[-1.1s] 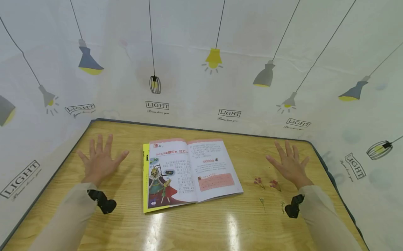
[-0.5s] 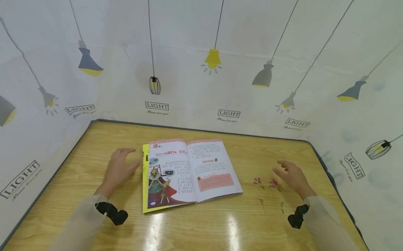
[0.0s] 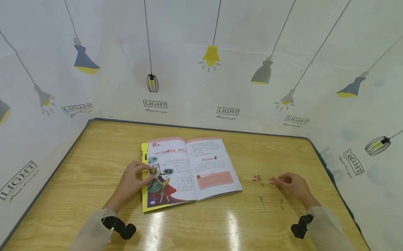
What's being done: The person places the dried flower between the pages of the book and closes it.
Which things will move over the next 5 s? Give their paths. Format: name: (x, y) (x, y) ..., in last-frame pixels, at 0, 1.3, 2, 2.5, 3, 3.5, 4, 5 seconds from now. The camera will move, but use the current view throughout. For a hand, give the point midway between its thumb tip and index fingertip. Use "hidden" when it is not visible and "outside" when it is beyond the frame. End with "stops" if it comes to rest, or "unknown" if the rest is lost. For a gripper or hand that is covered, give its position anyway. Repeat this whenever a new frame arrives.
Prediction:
pink dried flower: (273, 182) (273, 182) (273, 179) (265, 171) (250, 164) (237, 160) (218, 155) (195, 155)
right hand: (273, 177) (275, 183) (275, 180) (267, 172) (253, 166) (241, 162) (223, 158) (200, 157)

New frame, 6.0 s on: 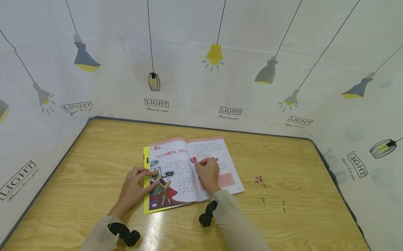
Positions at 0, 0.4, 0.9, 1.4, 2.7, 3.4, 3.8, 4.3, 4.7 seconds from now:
right hand: (199, 163) (198, 163) (201, 161) (214, 165) (231, 166) (232, 165) (233, 165) (234, 161) (232, 156)

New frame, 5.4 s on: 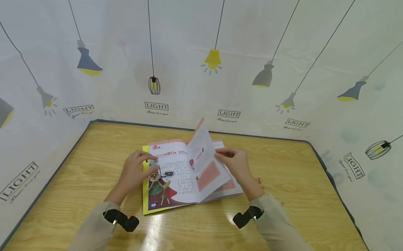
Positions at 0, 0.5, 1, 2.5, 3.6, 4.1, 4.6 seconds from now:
left hand: (161, 161) (171, 142) (184, 136) (158, 156) (158, 164) stops
right hand: (215, 151) (199, 153) (186, 156) (212, 160) (261, 173) (260, 181) (260, 183)

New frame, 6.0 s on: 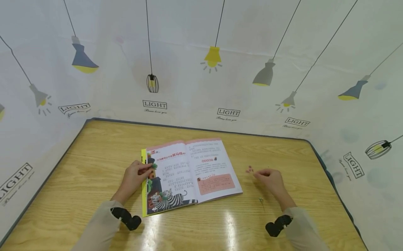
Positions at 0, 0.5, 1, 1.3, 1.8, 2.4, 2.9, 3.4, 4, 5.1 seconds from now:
dried flower sprig with small red blossoms: (250, 170) (236, 166) (221, 164) (214, 162) (203, 160) (195, 159) (193, 161) stops
right hand: (253, 171) (240, 167) (226, 166) (219, 164) (208, 162) (199, 162) (198, 163) (197, 164) (197, 164) (216, 167)

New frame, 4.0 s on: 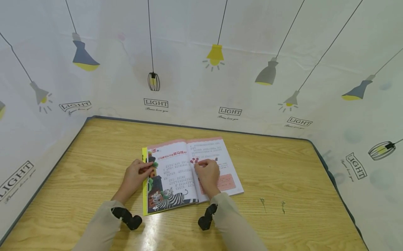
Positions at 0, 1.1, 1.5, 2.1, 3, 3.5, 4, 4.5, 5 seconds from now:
left hand: (157, 164) (157, 164) (157, 164) (157, 164) (157, 164) (156, 164) (157, 164) (159, 162) (168, 144)
right hand: (198, 163) (217, 166) (230, 169) (234, 171) (235, 168) (236, 165) (233, 160) (224, 156) (212, 155)

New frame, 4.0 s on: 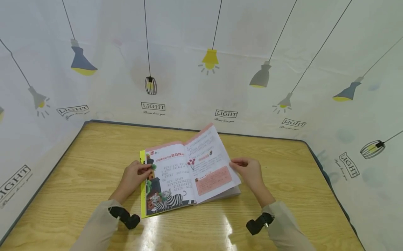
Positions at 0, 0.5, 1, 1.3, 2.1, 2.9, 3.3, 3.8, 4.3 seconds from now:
left hand: (155, 166) (156, 165) (165, 146) (183, 137) (178, 139) (162, 148) (155, 154) (153, 160) (153, 163)
right hand: (230, 161) (220, 156) (209, 156) (200, 157) (180, 161) (186, 160) (211, 163) (239, 169) (256, 187)

